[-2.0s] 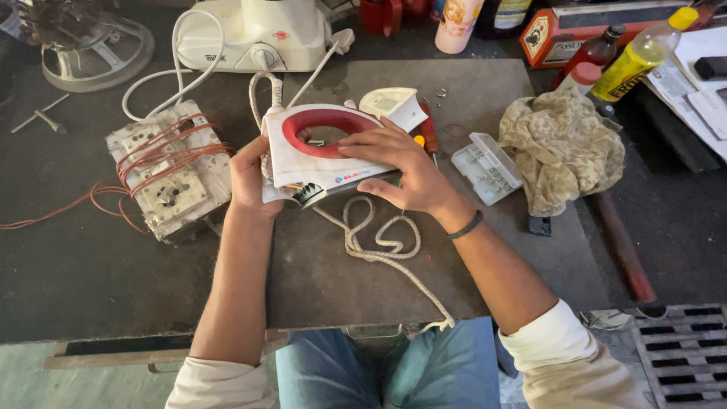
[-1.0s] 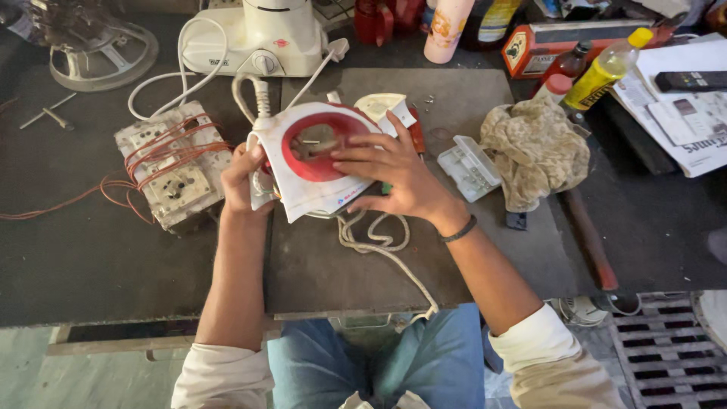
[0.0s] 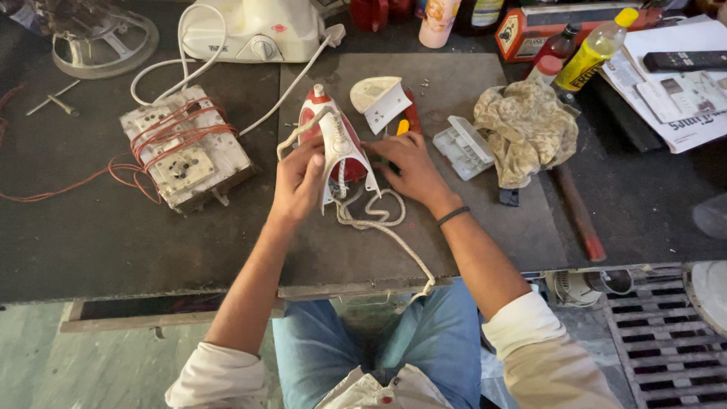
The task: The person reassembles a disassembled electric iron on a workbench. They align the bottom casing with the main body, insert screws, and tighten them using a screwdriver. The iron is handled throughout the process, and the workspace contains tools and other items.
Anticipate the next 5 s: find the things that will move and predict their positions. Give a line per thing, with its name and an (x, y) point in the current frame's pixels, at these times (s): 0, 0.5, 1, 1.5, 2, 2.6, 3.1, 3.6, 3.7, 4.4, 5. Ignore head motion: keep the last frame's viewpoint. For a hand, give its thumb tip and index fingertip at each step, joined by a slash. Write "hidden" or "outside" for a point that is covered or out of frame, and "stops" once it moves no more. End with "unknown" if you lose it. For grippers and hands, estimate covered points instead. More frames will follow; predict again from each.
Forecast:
white and red electric iron: (336, 148) (327, 144) (325, 140) (324, 139) (337, 142) (335, 139) (332, 132) (313, 118) (298, 118) (290, 143) (311, 174)
left hand: (323, 155)/(335, 149) (331, 163)/(350, 143) (332, 159)/(350, 142) (333, 159)/(350, 143) (337, 168)/(351, 161) (332, 166)/(343, 159) (319, 166)/(332, 147) (258, 137)/(307, 86) (241, 132)/(282, 79) (236, 135)/(282, 108) (231, 182)/(276, 149)
right hand: (380, 170)/(364, 145) (380, 164)/(369, 147) (377, 158)/(371, 150) (384, 152)/(380, 134) (360, 126)/(380, 80) (362, 128)/(375, 91) (361, 130)/(375, 95) (366, 138)/(369, 92) (364, 135)/(369, 88) (357, 162)/(348, 106) (353, 144)/(352, 111)

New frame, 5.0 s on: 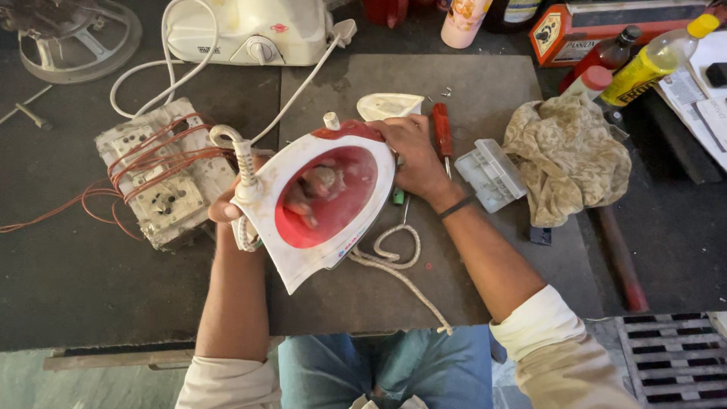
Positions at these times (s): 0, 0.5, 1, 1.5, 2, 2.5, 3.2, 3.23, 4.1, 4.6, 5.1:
white and red electric iron: (321, 202) (349, 190) (376, 187) (384, 187) (395, 193) (392, 193) (378, 192) (376, 191) (369, 189) (368, 190) (357, 196)
left hand: (229, 218)/(281, 175) (268, 243)/(304, 200) (333, 261)/(360, 208) (337, 281)/(358, 224) (340, 277)/(360, 232) (341, 274)/(359, 239) (327, 265)/(334, 198) (325, 267)/(331, 196) (333, 232)/(343, 180) (322, 221)/(335, 176) (272, 206)/(307, 177)
right hand: (369, 162)/(370, 126) (389, 139)/(392, 104) (410, 123)/(413, 86) (427, 113)/(423, 76) (496, 124)/(421, 125) (498, 126)/(423, 129) (457, 104)/(400, 125) (455, 102)/(399, 124) (435, 101)/(408, 116) (429, 111)/(414, 106) (469, 169)/(416, 106)

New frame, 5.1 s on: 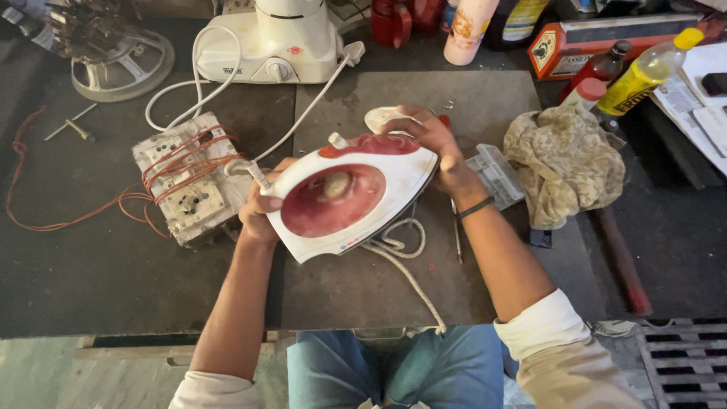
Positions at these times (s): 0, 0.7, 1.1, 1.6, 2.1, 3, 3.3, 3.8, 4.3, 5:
white and red electric iron: (346, 197) (338, 206) (360, 204) (355, 234) (356, 239) (355, 206) (357, 200) (360, 206) (370, 211) (354, 189)
left hand: (270, 207)/(303, 181) (249, 201)/(286, 183) (269, 185)/(310, 181) (267, 172)/(312, 194) (270, 177)/(310, 195) (269, 169)/(299, 170) (289, 191)/(272, 137) (314, 206)/(303, 194) (395, 205)/(402, 181) (390, 205)/(354, 155)
right hand: (445, 168)/(399, 115) (396, 180)/(389, 150) (410, 170)/(400, 148) (385, 249)/(372, 224) (393, 263)/(378, 235) (409, 213)/(404, 183) (418, 202)/(398, 166) (424, 213)/(404, 177) (414, 199)/(413, 177) (399, 192)/(398, 167)

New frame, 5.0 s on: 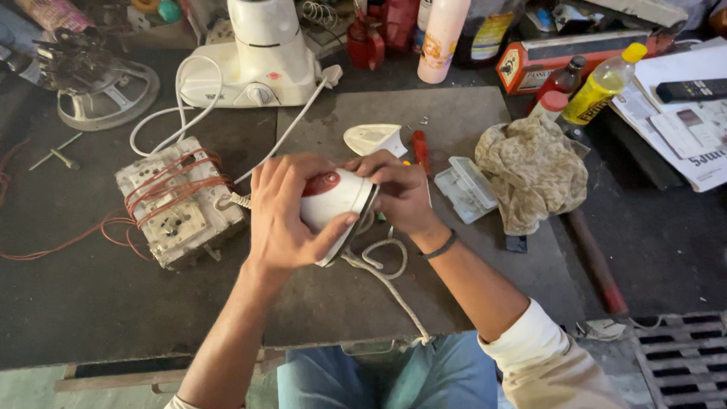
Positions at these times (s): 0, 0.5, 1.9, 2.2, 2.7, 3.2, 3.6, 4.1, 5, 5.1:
white and red electric iron: (329, 207) (331, 196) (344, 191) (293, 187) (300, 181) (299, 183) (302, 183) (308, 186) (313, 193) (314, 192)
white plastic rear cover of the iron: (376, 141) (376, 141) (376, 141) (376, 141) (348, 141) (372, 145) (430, 177) (320, 249) (304, 240) (305, 239)
left hand: (363, 220)/(328, 175) (362, 202)/(319, 151) (308, 256)/(326, 209) (253, 245)/(268, 177) (274, 228)/(298, 194) (269, 224)/(299, 183) (268, 227)/(304, 179) (285, 231)/(312, 186) (305, 243)/(328, 184) (308, 241)/(330, 185)
right hand: (374, 209)/(372, 185) (337, 252)/(363, 134) (385, 145)/(331, 148) (369, 139)/(342, 140) (355, 159)/(378, 117) (383, 184)/(423, 118) (458, 205)/(447, 148) (345, 282)/(387, 211) (322, 267)/(372, 198) (322, 267)/(371, 198)

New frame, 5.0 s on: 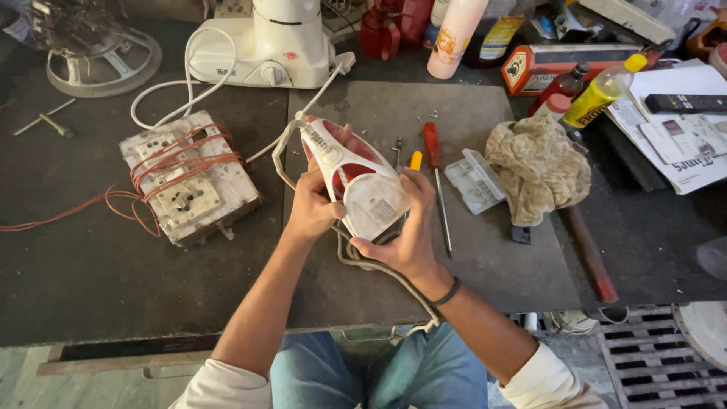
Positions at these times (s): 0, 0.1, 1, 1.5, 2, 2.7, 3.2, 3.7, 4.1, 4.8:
white and red electric iron: (350, 170) (351, 170) (353, 180) (347, 181) (351, 192) (354, 190) (361, 194) (365, 191) (368, 191) (371, 189)
white plastic rear cover of the iron: (375, 206) (376, 205) (376, 206) (365, 212) (363, 225) (364, 225) (366, 227) (370, 222) (375, 223) (378, 222)
left hand: (344, 218)/(359, 165) (347, 216)/(360, 166) (346, 215)/(367, 166) (345, 201)/(349, 187) (347, 219)/(358, 187) (350, 219)/(359, 192) (348, 213)/(363, 188) (362, 213)/(369, 181) (372, 225)/(375, 172) (356, 220)/(368, 174)
right hand: (352, 245)/(409, 178) (352, 244)/(409, 178) (351, 242)/(406, 181) (357, 233)/(390, 184) (365, 243)/(362, 173) (368, 255)/(363, 181) (367, 256)/(363, 186) (369, 250)/(371, 183) (374, 249)/(378, 181) (388, 223)/(380, 180)

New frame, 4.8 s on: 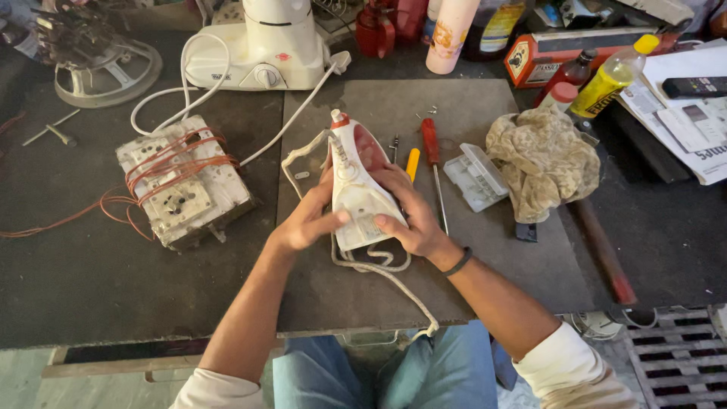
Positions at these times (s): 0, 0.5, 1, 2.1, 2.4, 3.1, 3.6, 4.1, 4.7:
white and red electric iron: (360, 185) (362, 181) (364, 180) (347, 177) (348, 180) (354, 185) (355, 185) (358, 173) (357, 178)
white plastic rear cover of the iron: (367, 219) (369, 211) (368, 210) (342, 208) (334, 214) (347, 218) (357, 218) (378, 202) (375, 205)
left hand: (345, 218)/(359, 171) (359, 205)/(361, 163) (355, 201)/(362, 174) (324, 193)/(337, 182) (311, 202)/(333, 185) (331, 214)/(349, 198) (354, 210)/(357, 182) (368, 241)/(354, 162) (363, 235)/(352, 161)
right hand: (377, 220)/(369, 176) (382, 209)/(374, 167) (371, 239)/(374, 169) (359, 247)/(361, 166) (348, 246)/(354, 177) (366, 240)/(361, 182) (372, 220)/(366, 180) (392, 194)/(382, 165) (388, 189)/(377, 161)

